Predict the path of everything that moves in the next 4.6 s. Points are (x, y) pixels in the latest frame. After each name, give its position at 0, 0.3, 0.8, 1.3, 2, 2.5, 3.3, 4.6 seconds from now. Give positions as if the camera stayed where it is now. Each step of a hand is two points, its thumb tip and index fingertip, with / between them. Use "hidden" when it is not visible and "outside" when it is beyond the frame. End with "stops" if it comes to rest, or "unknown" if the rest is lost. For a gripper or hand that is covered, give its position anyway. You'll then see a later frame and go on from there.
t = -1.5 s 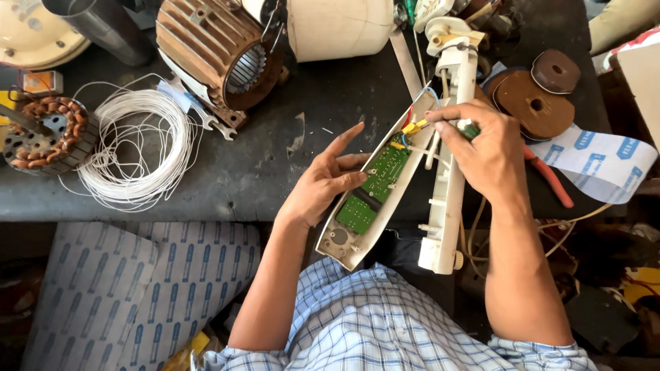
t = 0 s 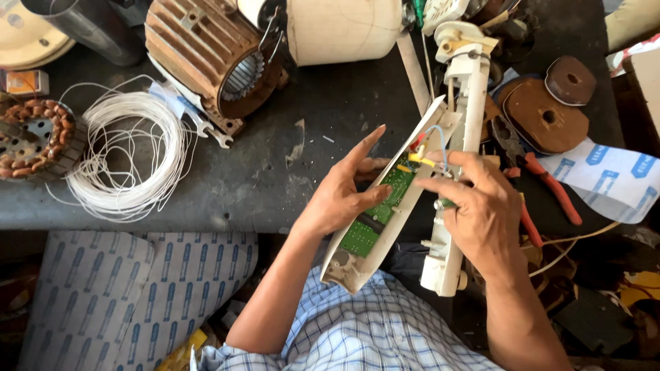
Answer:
green-handled screwdriver: (450, 200) (474, 177) (471, 147) (455, 155) (440, 143) (442, 128) (458, 122) (459, 126)
left hand: (389, 192)/(381, 125) (388, 189)/(380, 128) (418, 152)/(412, 94) (401, 148)/(404, 100) (403, 145)/(404, 85) (408, 149)/(405, 90) (403, 152)/(402, 93) (396, 149)/(398, 91)
right hand: (450, 195)/(423, 183) (448, 162)/(465, 143) (439, 147)/(443, 109) (436, 163)/(443, 142) (427, 153)/(433, 108) (426, 145)/(423, 108) (442, 130)/(434, 111) (435, 129)/(441, 115)

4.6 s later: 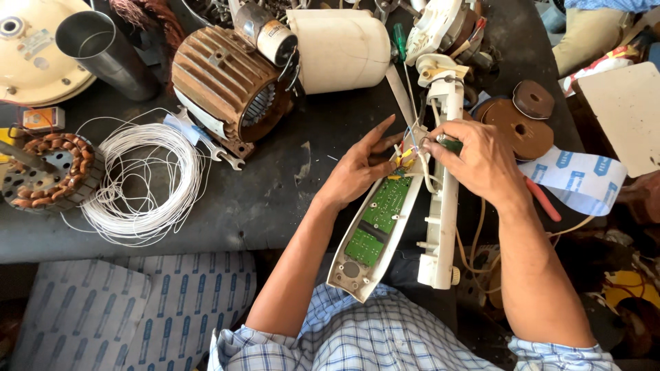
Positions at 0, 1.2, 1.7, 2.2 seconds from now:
green-handled screwdriver: (448, 143) (433, 146) (441, 154) (472, 160)
right hand: (427, 146)/(432, 135) (427, 151)/(429, 134) (431, 163)/(437, 144) (443, 158)/(448, 138)

